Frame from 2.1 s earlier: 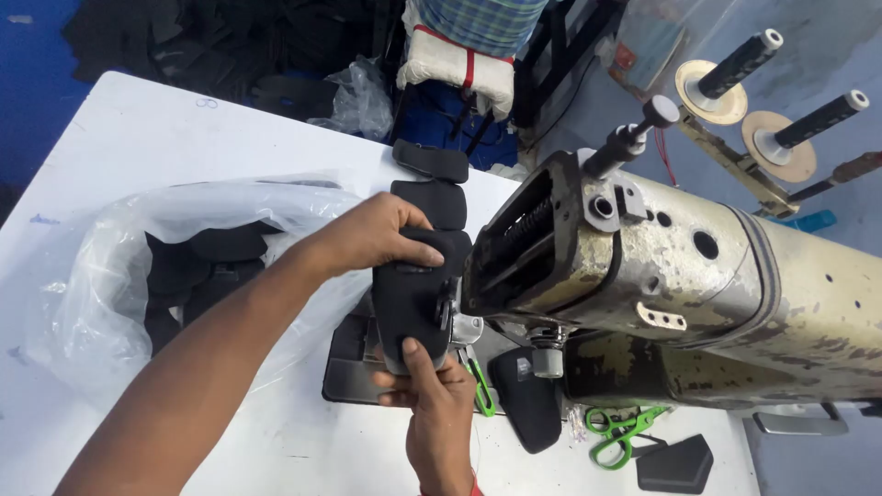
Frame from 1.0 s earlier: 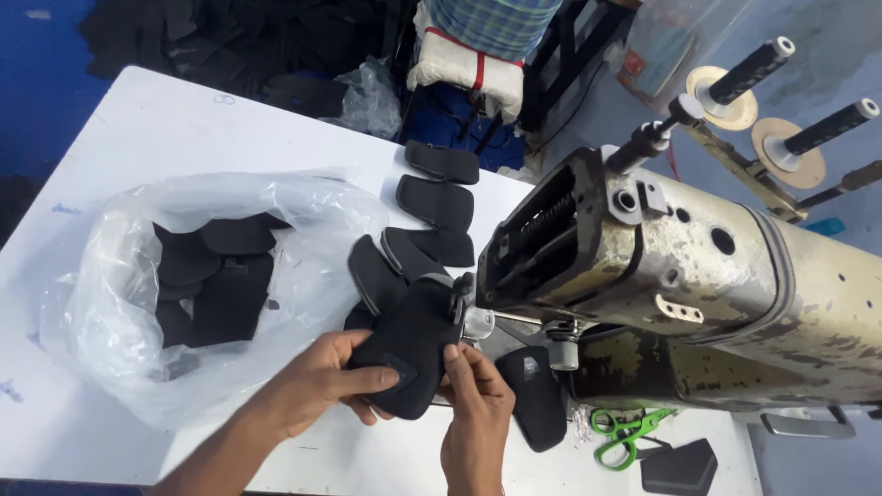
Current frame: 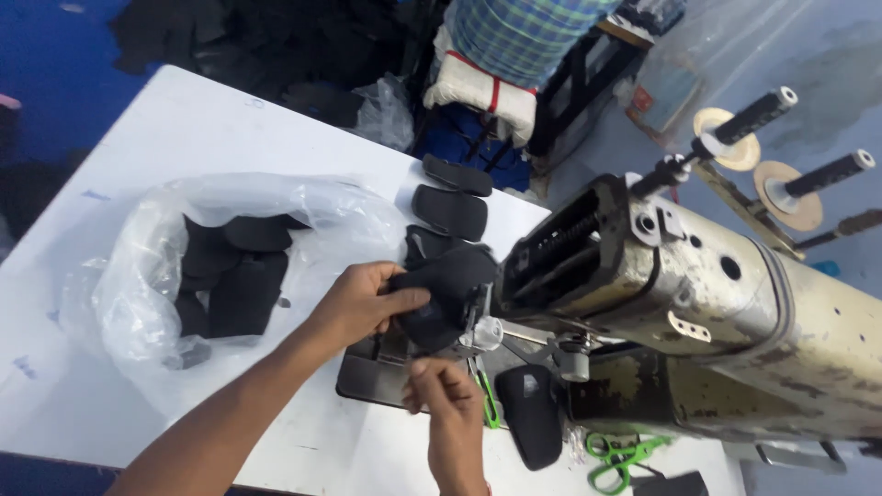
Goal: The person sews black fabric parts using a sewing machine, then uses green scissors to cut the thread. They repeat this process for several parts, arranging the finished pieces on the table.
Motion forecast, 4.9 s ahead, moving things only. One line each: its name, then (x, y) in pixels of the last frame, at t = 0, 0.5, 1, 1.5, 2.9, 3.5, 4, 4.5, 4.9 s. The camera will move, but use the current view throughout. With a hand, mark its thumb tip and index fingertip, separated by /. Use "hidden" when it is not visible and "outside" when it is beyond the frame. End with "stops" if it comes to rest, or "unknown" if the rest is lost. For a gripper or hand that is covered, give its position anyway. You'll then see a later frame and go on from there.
black padded fabric piece: hidden hidden (309, 204) (316, 225) (427, 406) (457, 348) (452, 344) (446, 320) (452, 284)
clear plastic bag: (241, 282) (252, 276) (257, 254) (251, 266) (257, 301) stops
left hand: (424, 302)/(414, 302) (316, 234)/(333, 205) (309, 223)/(293, 173) (315, 259)/(298, 192) (413, 399)/(423, 379) (460, 322)/(457, 326) (459, 316)/(462, 312) (458, 298)/(465, 293) (466, 261)/(471, 255)
right hand: (421, 371)/(410, 382) (382, 416)/(377, 417) (379, 415)/(378, 416) (379, 417)/(376, 417) (477, 439)/(462, 406) (488, 366)/(474, 359) (482, 362)/(445, 378) (451, 357)/(425, 368) (450, 327)/(425, 336)

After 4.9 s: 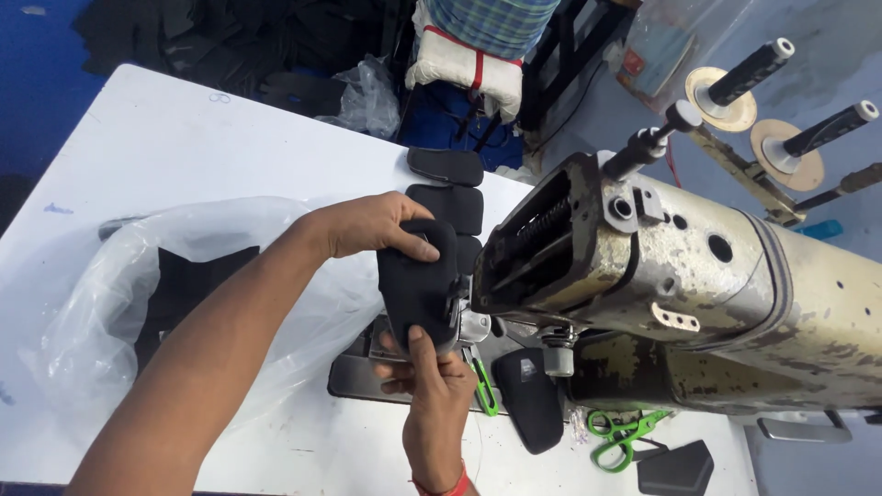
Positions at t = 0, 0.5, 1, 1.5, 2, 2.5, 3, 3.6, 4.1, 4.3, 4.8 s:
black padded fabric piece: (418, 287) (385, 310) (401, 360) (410, 310) (417, 294) (430, 294) stops
black padded fabric piece: (223, 267) (223, 267) (223, 267) (223, 267) (223, 267) (229, 290) (363, 395) (412, 411) (429, 374) (432, 357) (424, 344)
left hand: (433, 260)/(441, 251) (375, 309)/(380, 291) (393, 381)/(400, 377) (402, 333)/(407, 334) (409, 282)/(404, 291) (223, 296)/(238, 251) (310, 412)/(344, 373) (399, 391)/(406, 376) (428, 348)/(427, 340) (439, 325)/(436, 325) (442, 304)/(444, 298)
right hand: (421, 331)/(397, 342) (443, 345)/(423, 360) (450, 362)/(439, 352) (437, 356)/(428, 361) (404, 354)/(396, 362) (411, 455)/(411, 457) (415, 446)/(440, 371) (488, 432)/(441, 418) (470, 391)/(450, 400) (466, 380)/(447, 397) (442, 374)/(421, 388)

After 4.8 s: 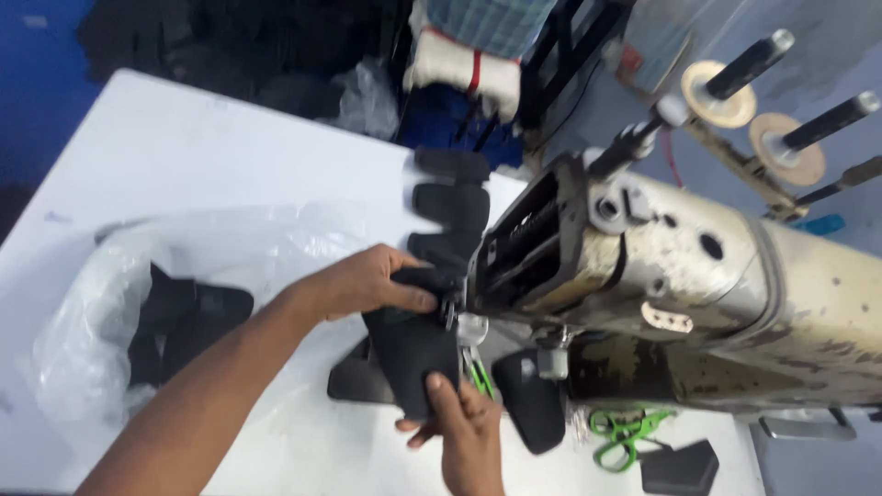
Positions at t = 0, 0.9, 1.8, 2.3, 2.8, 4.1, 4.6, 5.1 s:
black padded fabric piece: (415, 344) (375, 294) (404, 340) (403, 313) (421, 297) stops
black padded fabric piece: (171, 296) (171, 296) (171, 296) (171, 296) (145, 296) (390, 424) (414, 439) (429, 394)
left hand: (432, 304)/(435, 298) (385, 285)/(376, 267) (391, 366)/(395, 367) (396, 338)/(395, 337) (207, 312)/(196, 271) (360, 466)/(350, 427) (408, 440)/(422, 396) (410, 390)/(422, 348)
right hand: (433, 374)/(411, 389) (436, 343)/(415, 355) (427, 396)/(423, 387) (425, 370)/(413, 377) (425, 413)/(417, 414) (441, 420)/(455, 387) (436, 455)/(463, 379) (467, 439)/(468, 394)

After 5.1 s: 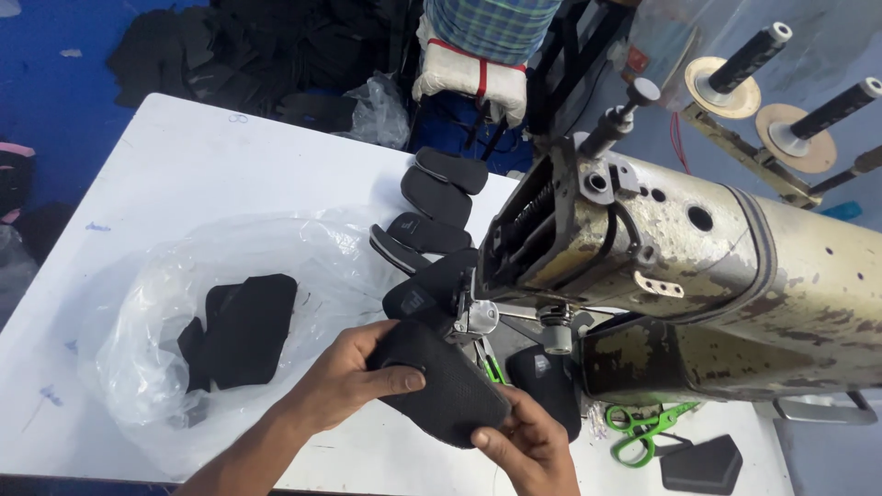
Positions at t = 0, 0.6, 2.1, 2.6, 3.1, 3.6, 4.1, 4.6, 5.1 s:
black padded fabric piece: (440, 384) (452, 348) (428, 267) (392, 302) (410, 336) (407, 298) (421, 274) (428, 279) (428, 279)
black padded fabric piece: (252, 329) (252, 329) (252, 329) (252, 329) (252, 329) (252, 329) (252, 329) (235, 322) (400, 414)
left hand: (420, 379)/(431, 342) (445, 334)/(449, 326) (440, 248)/(439, 233) (385, 304)/(385, 291) (409, 369)/(416, 369) (409, 323)/(413, 326) (422, 273)/(406, 260) (271, 350)/(217, 292) (395, 469)/(401, 445)
right hand: (479, 430)/(479, 388) (480, 388)/(481, 383) (430, 322)/(413, 329) (445, 331)/(425, 347) (459, 349)/(451, 342) (442, 349)/(436, 361) (416, 356)/(404, 364) (441, 423)/(432, 435) (466, 414)/(442, 403)

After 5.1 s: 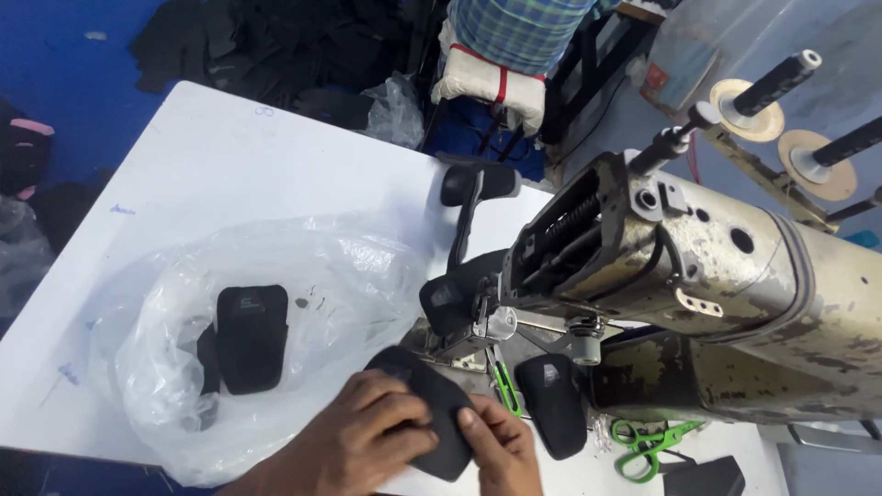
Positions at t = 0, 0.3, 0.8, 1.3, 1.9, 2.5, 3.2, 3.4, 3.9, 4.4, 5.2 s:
black padded fabric piece: (425, 411) (431, 409) (458, 362) (453, 332) (451, 296) (428, 280) (433, 345) (440, 334) (438, 302) (457, 299) (458, 287)
clear plastic bag: (251, 344) (251, 344) (251, 344) (251, 344) (251, 344) (251, 344) (251, 344) (251, 344) (251, 344) (251, 344) (234, 352)
left hand: (416, 465)/(424, 441) (409, 396)/(427, 356) (455, 338)/(456, 335) (464, 300)/(465, 297) (470, 269)/(476, 258) (428, 264)/(427, 255) (422, 367)/(429, 369) (429, 354)/(434, 360) (432, 323)/(433, 327) (433, 289)/(419, 279) (359, 361)/(347, 349)
right hand: (481, 416)/(456, 403) (482, 432)/(477, 407) (487, 392)/(479, 401) (468, 367)/(452, 371) (449, 339)/(436, 349) (470, 329)/(452, 339) (474, 341)/(464, 335) (468, 362)/(463, 358) (463, 347)/(452, 363) (432, 383)/(424, 391) (430, 419)/(426, 405)

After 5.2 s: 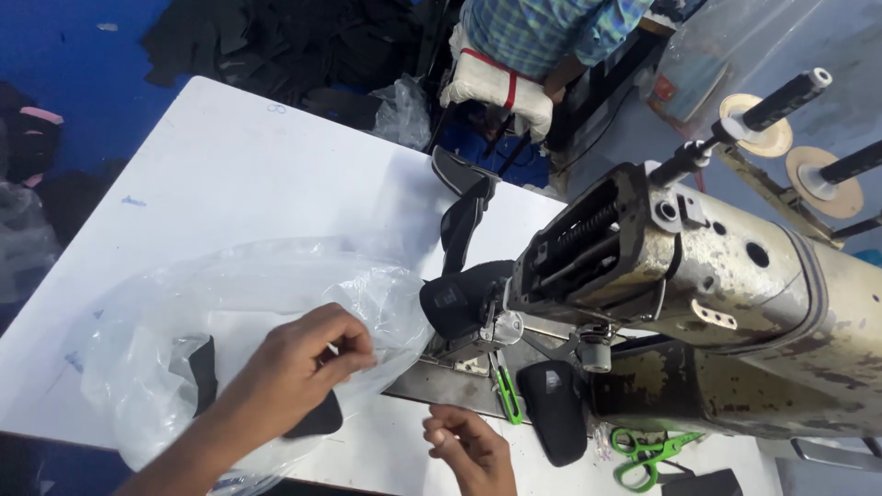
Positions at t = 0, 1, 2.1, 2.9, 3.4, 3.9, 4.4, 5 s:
black padded fabric piece: (311, 411) (270, 294) (442, 391) (475, 351) (472, 330) (479, 290) (433, 297) (460, 339)
clear plastic bag: (248, 355) (288, 322) stops
left hand: (369, 367)/(357, 354) (292, 327)/(296, 291) (427, 379)/(437, 358) (484, 318)/(477, 320) (484, 298)/(474, 294) (494, 264)/(493, 253) (424, 294)/(422, 281) (449, 374)/(452, 369)
right hand: (436, 428)/(431, 413) (427, 446)/(425, 438) (477, 434)/(484, 396) (499, 367)/(481, 372) (487, 353)/(465, 362) (479, 327)/(455, 330) (484, 329)/(462, 343) (496, 358)/(486, 353)

